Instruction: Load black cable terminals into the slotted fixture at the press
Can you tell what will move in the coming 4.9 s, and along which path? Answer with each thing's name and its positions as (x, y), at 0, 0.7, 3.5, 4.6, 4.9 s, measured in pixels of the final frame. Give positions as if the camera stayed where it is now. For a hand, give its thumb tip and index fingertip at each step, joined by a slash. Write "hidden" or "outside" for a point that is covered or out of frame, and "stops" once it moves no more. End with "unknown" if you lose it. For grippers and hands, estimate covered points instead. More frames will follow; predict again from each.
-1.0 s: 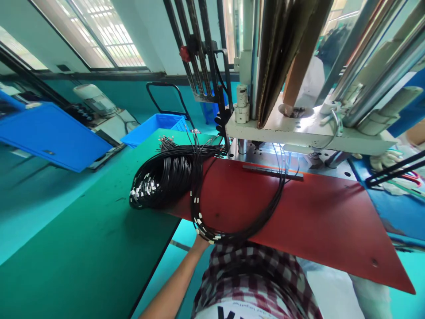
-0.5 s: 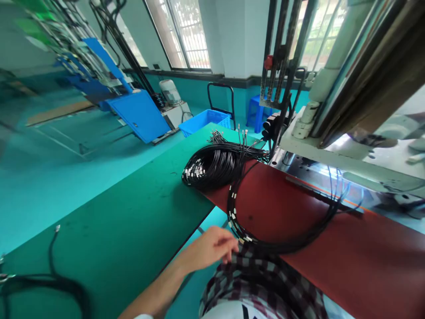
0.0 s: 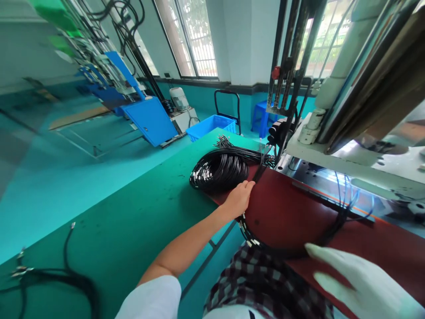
bunch of black cables with metal terminals: hidden hidden (284, 274) (294, 260) (296, 261)
left hand: (249, 196)/(257, 186) (237, 154)/(237, 152) (310, 252)/(296, 236) (393, 264)/(372, 246) (377, 246)/(373, 234)
right hand: (329, 279)/(318, 248) (251, 187)/(250, 184) outside (365, 255)/(362, 245) (368, 249)/(358, 243)

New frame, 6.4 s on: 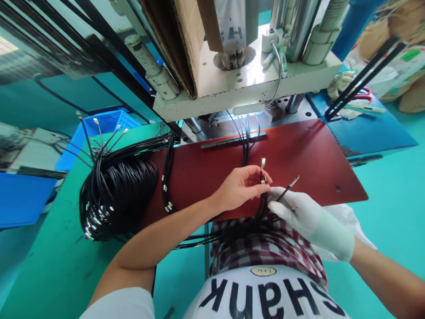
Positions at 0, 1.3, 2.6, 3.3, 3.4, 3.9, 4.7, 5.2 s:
slotted metal fixture bar: (234, 140) (234, 140) (200, 150) (231, 155) (233, 156) stops
bunch of black cables with metal terminals: (216, 237) (203, 241) (184, 227) (203, 232) (201, 229) (203, 230) (203, 229) (204, 226)
left hand: (275, 190)/(270, 184) (253, 152)/(258, 144) (195, 158)/(197, 160) (231, 150)/(231, 162) (233, 150)/(233, 163) (234, 150)/(233, 165) (237, 155)/(233, 168) (233, 153)/(231, 167)
right hand: (270, 205)/(267, 204) (257, 183)/(247, 188) (236, 192)/(229, 193) (246, 211)/(236, 203) (248, 181)/(248, 180) (236, 187)/(236, 181) (226, 191)/(228, 203) (240, 199)/(243, 190)

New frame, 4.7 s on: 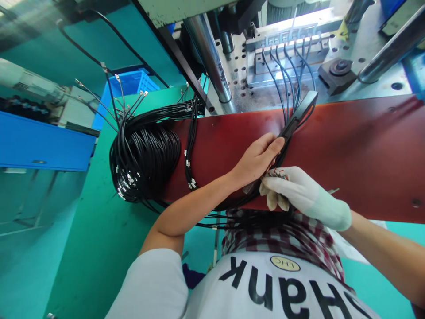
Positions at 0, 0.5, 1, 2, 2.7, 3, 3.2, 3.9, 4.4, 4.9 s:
slotted metal fixture bar: (284, 138) (283, 140) (288, 145) (293, 139) (284, 144) (287, 147) (288, 147) (292, 145) (284, 146) (286, 151)
bunch of black cables with metal terminals: (232, 221) (236, 219) stops
left hand: (290, 137)/(276, 153) (289, 134)/(276, 152) (297, 138)/(284, 157) (299, 149)/(281, 161) (290, 142)/(276, 157) (293, 145)/(279, 161) (295, 145)/(282, 161) (301, 151)/(282, 161) (286, 145)/(274, 160) (292, 152)/(277, 165)
right hand: (263, 181)/(263, 195) (281, 195)/(284, 184) (276, 182)/(283, 191) (272, 180)/(276, 188) (291, 180)/(285, 175) (284, 183)/(284, 174) (277, 179)/(279, 178) (282, 178)/(280, 178) (286, 180)/(285, 172) (280, 172)/(289, 187)

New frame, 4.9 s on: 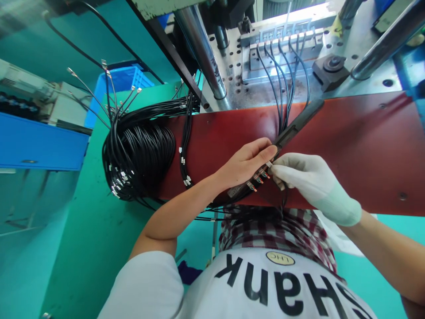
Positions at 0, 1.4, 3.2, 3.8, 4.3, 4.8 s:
slotted metal fixture bar: (278, 146) (274, 162) (281, 158) (289, 157) (294, 160) (292, 161)
left hand: (284, 147)/(270, 161) (289, 155)/(272, 167) (289, 154)/(270, 165) (294, 154)/(279, 166) (297, 155)/(286, 169) (298, 157)/(285, 170)
right hand: (273, 167)/(281, 182) (275, 184)/(277, 186) (313, 222)/(304, 219) (314, 185)/(305, 177) (296, 168)/(298, 183) (296, 169)/(303, 185)

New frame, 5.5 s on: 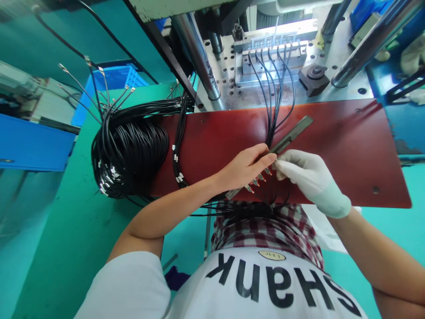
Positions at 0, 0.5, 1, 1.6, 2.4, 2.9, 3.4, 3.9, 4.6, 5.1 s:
slotted metal fixture bar: (273, 154) (273, 157) (278, 158) (295, 166) (270, 147) stops
bunch of black cables with metal terminals: (226, 209) (227, 209) (226, 208) (229, 212) (219, 225) (208, 229) (165, 262) (96, 271) (194, 268) (272, 220)
left hand: (282, 156)/(266, 166) (282, 157)/(266, 168) (285, 161)/(274, 171) (245, 186)/(243, 169) (233, 185)/(233, 173) (166, 228)/(166, 230) (127, 241)/(146, 242) (149, 251)/(160, 229) (284, 289)/(274, 259) (297, 230)/(285, 233)
right hand: (277, 165)/(282, 178) (283, 173)/(283, 174) (300, 159)/(295, 144) (328, 167)/(324, 155) (291, 139)/(287, 135) unknown

